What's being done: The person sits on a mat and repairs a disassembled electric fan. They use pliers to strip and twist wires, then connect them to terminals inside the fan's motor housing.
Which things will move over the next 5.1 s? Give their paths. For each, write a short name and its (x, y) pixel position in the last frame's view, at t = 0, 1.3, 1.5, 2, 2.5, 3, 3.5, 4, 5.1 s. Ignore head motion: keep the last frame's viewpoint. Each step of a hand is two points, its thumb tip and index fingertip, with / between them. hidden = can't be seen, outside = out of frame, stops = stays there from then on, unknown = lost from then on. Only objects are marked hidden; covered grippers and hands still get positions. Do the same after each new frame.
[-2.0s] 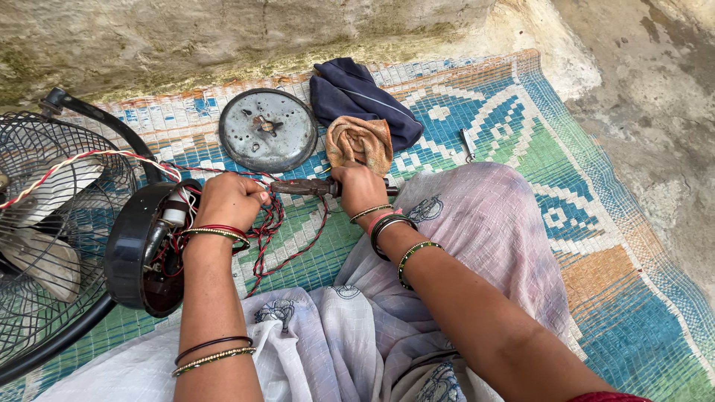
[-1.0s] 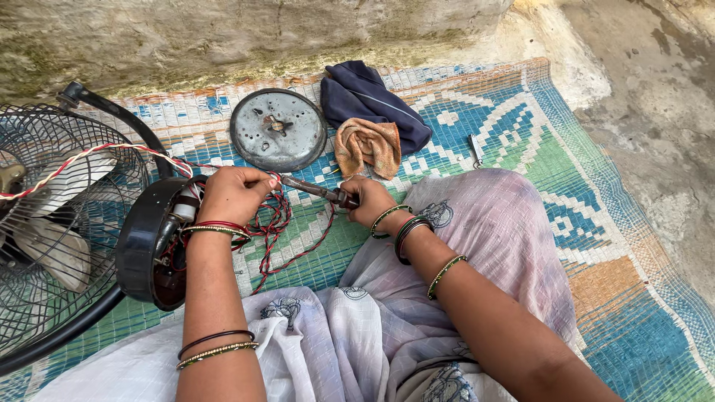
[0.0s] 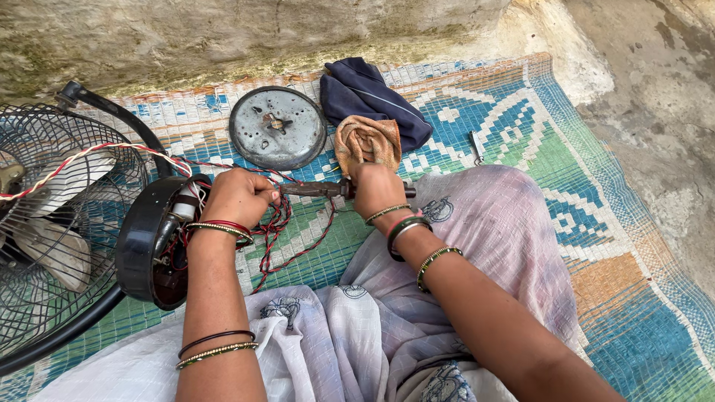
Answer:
black-handled pliers: (341, 190) (361, 196) stops
left hand: (273, 196)/(274, 196) (271, 190)/(268, 192) (273, 192)/(274, 188) (273, 195)/(274, 192) (272, 188)/(272, 185) (276, 181)/(276, 176) (273, 174)/(273, 173) stops
right hand: (362, 187)/(358, 184) (311, 183)/(307, 174) (283, 186)/(281, 177) (278, 188)/(274, 177) (280, 183)/(284, 177) (280, 182)/(285, 179) (280, 179)/(284, 173) (280, 183)/(284, 178) (279, 181)/(283, 179)

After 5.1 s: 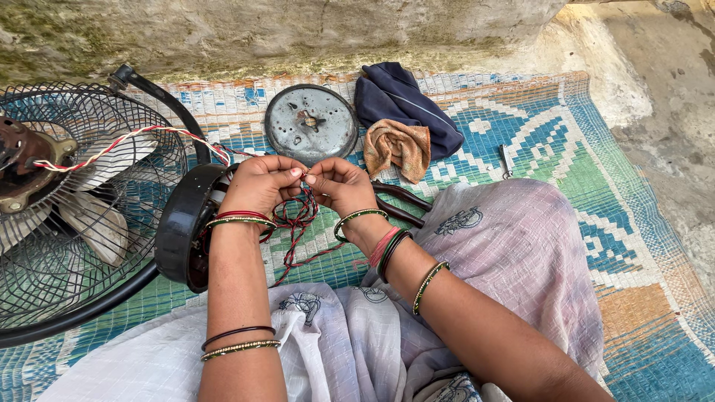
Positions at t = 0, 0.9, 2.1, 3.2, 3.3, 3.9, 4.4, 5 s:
red and black twisted power cord: (297, 212) (298, 212) (298, 214) (299, 215) (299, 215) (299, 217) (302, 227) (294, 238)
left hand: (297, 171)/(302, 168) (302, 173)/(302, 170) (302, 175)/(303, 171) (296, 170)/(298, 169) (297, 169)/(298, 169) (296, 174)/(293, 178) (286, 183)/(283, 185) (264, 181)/(268, 181)
right hand: (308, 177)/(312, 176) (311, 175)/(313, 171) (313, 177)/(313, 168) (312, 172)/(313, 168) (308, 175)/(312, 172) (300, 181)/(310, 176) (297, 186)/(302, 180) (282, 185)/(280, 185)

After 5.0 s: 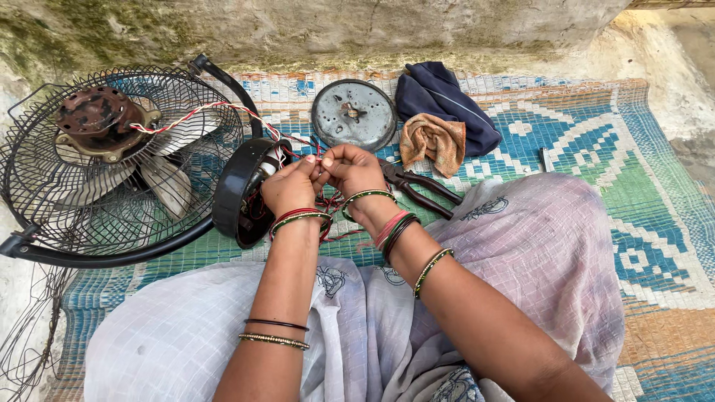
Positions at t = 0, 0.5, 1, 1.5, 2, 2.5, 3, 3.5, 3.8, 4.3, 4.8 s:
red and black twisted power cord: (332, 209) (334, 206) (336, 201) (339, 199) (340, 195) (344, 190) (342, 196) (331, 214) (307, 240) (297, 250) (272, 258)
electric fan with round black housing: (221, 182) (221, 182) (221, 182) (221, 182) (221, 182) (221, 182) (221, 182) (236, 177) (217, 181) (191, 168) (110, 107)
left hand: (311, 155)/(314, 156) (323, 155)/(315, 164) (321, 150)/(324, 166) (326, 154)/(331, 171) (328, 177)/(324, 167) (331, 171)/(332, 170) (334, 175)/(336, 172) (260, 209)/(218, 175) (239, 225)/(191, 225) (175, 203)/(146, 215) outside
right hand: (325, 160)/(324, 160) (325, 166)/(334, 163) (332, 157)/(334, 167) (357, 161)/(355, 174) (353, 161)/(346, 177) (376, 139)/(368, 151) (347, 170)/(347, 171) (333, 191)/(336, 188) (305, 209)/(307, 204) (271, 190)/(270, 183) (165, 114)/(168, 108)

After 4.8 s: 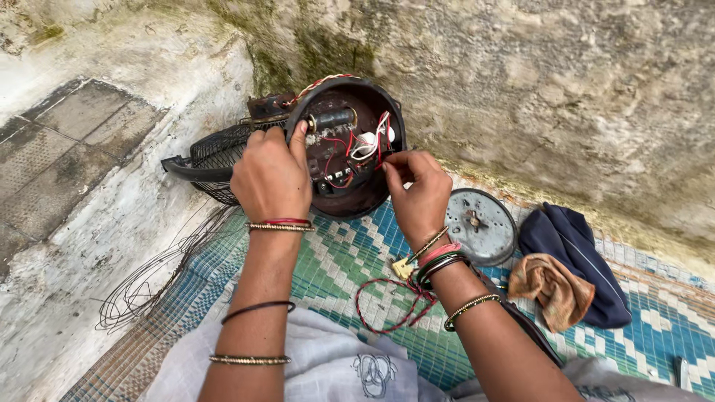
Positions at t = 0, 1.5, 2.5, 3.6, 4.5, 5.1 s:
red and black twisted power cord: (404, 299) (395, 295) stops
electric fan with round black housing: (330, 143) (315, 140) stops
left hand: (301, 122)/(282, 147) (287, 111)/(271, 135) stops
right hand: (385, 165)/(390, 162) (366, 162)/(373, 158) (366, 170)/(361, 156) stops

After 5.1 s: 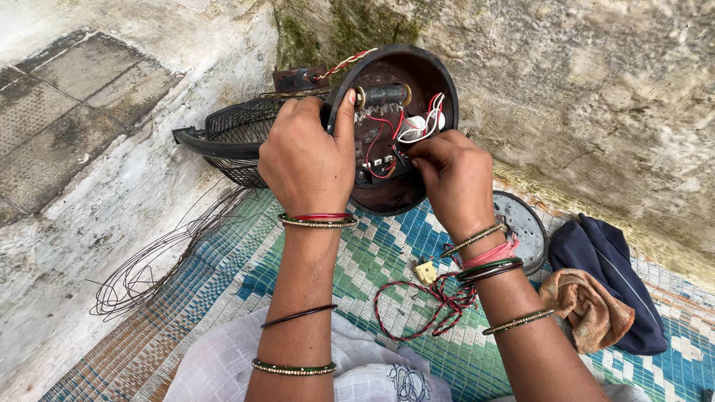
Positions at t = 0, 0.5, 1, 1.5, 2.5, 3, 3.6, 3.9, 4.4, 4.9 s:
red and black twisted power cord: (436, 299) (435, 299) (434, 299) (433, 300) (432, 299) (415, 306) (425, 303) stops
right hand: (417, 160)/(414, 150) (420, 159)/(413, 152) (405, 160)/(412, 154) (415, 164)/(415, 154) (417, 161)/(416, 153) (414, 163)/(414, 157) (414, 169)/(420, 156) (417, 172)/(418, 163) stops

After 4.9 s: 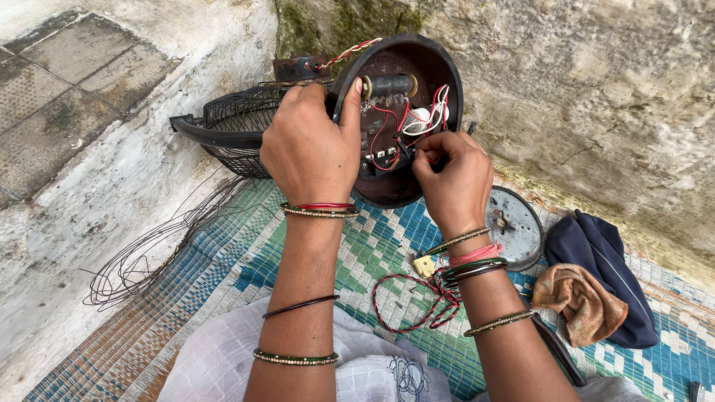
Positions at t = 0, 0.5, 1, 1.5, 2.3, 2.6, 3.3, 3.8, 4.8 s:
red and black twisted power cord: (430, 293) (419, 291) (420, 291) (422, 292) (424, 289) (427, 289) (427, 287) (415, 288) (412, 289)

